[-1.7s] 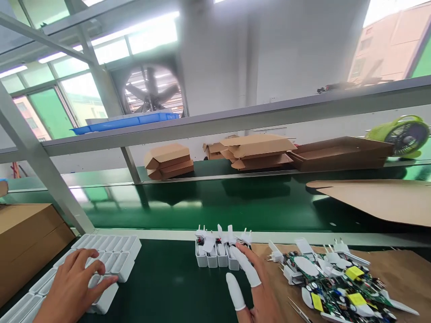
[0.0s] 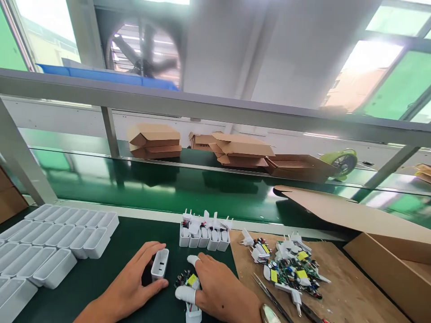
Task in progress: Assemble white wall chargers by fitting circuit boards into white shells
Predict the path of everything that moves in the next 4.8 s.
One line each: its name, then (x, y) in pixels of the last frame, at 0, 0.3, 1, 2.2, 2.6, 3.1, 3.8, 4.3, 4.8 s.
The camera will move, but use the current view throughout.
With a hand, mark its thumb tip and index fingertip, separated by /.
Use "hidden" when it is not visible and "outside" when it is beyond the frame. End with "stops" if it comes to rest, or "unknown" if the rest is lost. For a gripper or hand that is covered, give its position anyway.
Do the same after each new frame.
white charger shell: (160, 265) (161, 264) (161, 267) (162, 266) (163, 262) (165, 290) (166, 272) stops
circuit board with white plug cap: (188, 284) (185, 277) (187, 277) (193, 281) (194, 262) (194, 254) (178, 275) stops
left hand: (159, 275)/(165, 247) (160, 279)/(166, 247) (161, 288)/(166, 242) (162, 288)/(166, 240) (159, 278)/(162, 237) outside/(178, 257) (164, 277)/(175, 248) (163, 278)/(176, 252) (162, 278)/(177, 251)
right hand: (185, 295)/(187, 277) (202, 302)/(186, 262) (192, 302)/(186, 256) (210, 300)/(188, 265) (201, 276)/(191, 250) (203, 266)/(200, 239) (191, 300)/(179, 258) (190, 301)/(176, 257) (192, 297)/(177, 253)

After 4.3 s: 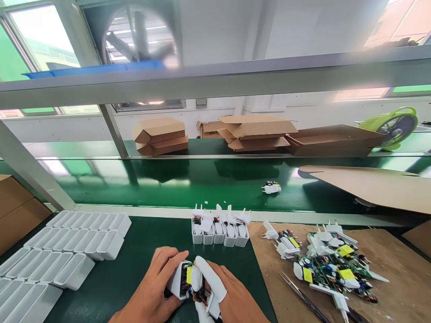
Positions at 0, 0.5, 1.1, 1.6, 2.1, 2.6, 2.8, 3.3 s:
white charger shell: (180, 280) (179, 279) (182, 281) (191, 279) (192, 276) (190, 283) (189, 279) (189, 284)
left hand: (178, 280)/(189, 254) (177, 281)/(189, 253) (179, 279)/(192, 254) (194, 299)/(202, 267) (181, 293)/(174, 236) (192, 314)/(191, 268) (182, 289)/(186, 281) (185, 291)/(183, 263)
right hand: (209, 307)/(189, 260) (210, 305)/(188, 257) (211, 307)/(189, 282) (217, 282)/(197, 265) (205, 290)/(188, 281) (208, 298)/(190, 298) (204, 297)/(186, 285) (198, 298)/(185, 287)

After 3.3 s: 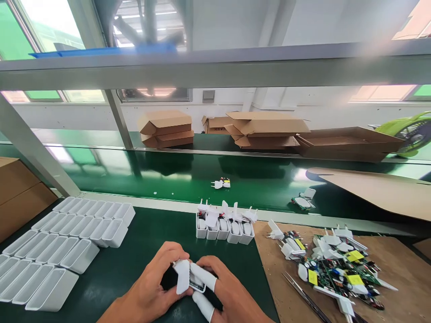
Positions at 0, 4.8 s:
left hand: (189, 284)/(189, 257) (203, 289)/(216, 249)
right hand: (202, 292)/(190, 280) (272, 296)/(233, 255)

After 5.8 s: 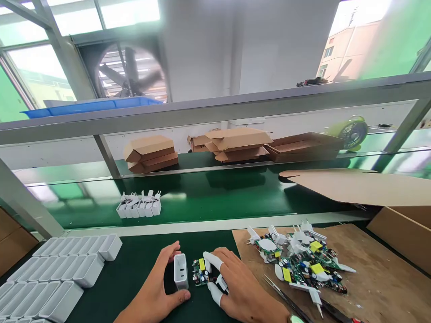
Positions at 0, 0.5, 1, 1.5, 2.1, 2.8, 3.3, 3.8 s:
white charger shell: (181, 271) (169, 277) (174, 272) (177, 275) (177, 276) (182, 282) stops
circuit board with white plug cap: (203, 270) (201, 256) (187, 275) (188, 275) (188, 275) (191, 281) hidden hidden
left hand: (183, 287)/(179, 245) (183, 303)/(173, 248) (176, 281)/(180, 249) (174, 281)/(184, 252) (174, 284)/(185, 255) (180, 291)/(191, 261) (184, 293)/(179, 252) (179, 280)/(181, 264)
right hand: (216, 282)/(199, 256) (215, 266)/(207, 242) (210, 287)/(195, 262) (212, 292)/(192, 263) (209, 288)/(191, 260) (203, 297)/(188, 265) (202, 292)/(184, 280) (199, 291)/(183, 282)

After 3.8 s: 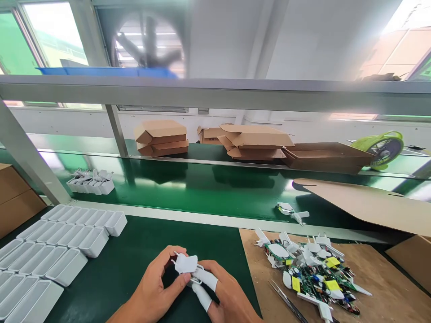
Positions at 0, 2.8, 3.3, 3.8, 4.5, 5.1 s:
white charger shell: (193, 275) (234, 249) stops
white charger shell: hidden hidden (125, 229) (117, 222) (176, 251) (180, 259)
circuit board with white plug cap: (286, 209) (286, 209) (240, 213) (222, 245) (193, 299) (201, 258)
left hand: (186, 271)/(188, 255) (236, 218)/(236, 204) (210, 203)/(209, 209) (151, 236)/(150, 231) (176, 260)/(176, 261) (180, 281)/(184, 240)

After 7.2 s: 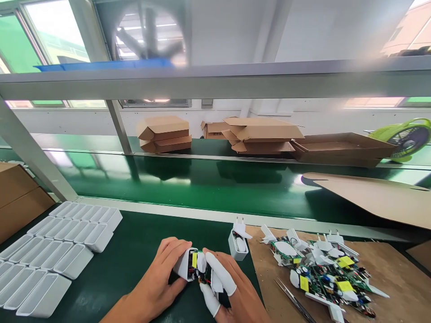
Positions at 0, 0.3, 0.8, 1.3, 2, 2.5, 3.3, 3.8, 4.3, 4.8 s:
white charger shell: (186, 264) (186, 264) (187, 267) (198, 272) (195, 274) (194, 278) (193, 273) (196, 269) (193, 277) (196, 257)
left hand: (178, 270)/(192, 246) (180, 268)/(192, 246) (182, 270)/(194, 249) (188, 286)/(196, 249) (192, 284)/(183, 236) (188, 279)/(191, 253) (188, 282)/(190, 251) (196, 298)/(180, 239) (193, 292)/(183, 245) (197, 270)/(195, 236)
right hand: (215, 281)/(204, 254) (216, 281)/(204, 255) (215, 284)/(202, 254) (213, 280)/(200, 260) (212, 286)/(193, 277) (209, 289)/(191, 276) (205, 283)/(189, 266) (201, 272)/(196, 262) (201, 267)/(191, 271) (254, 244)/(249, 231)

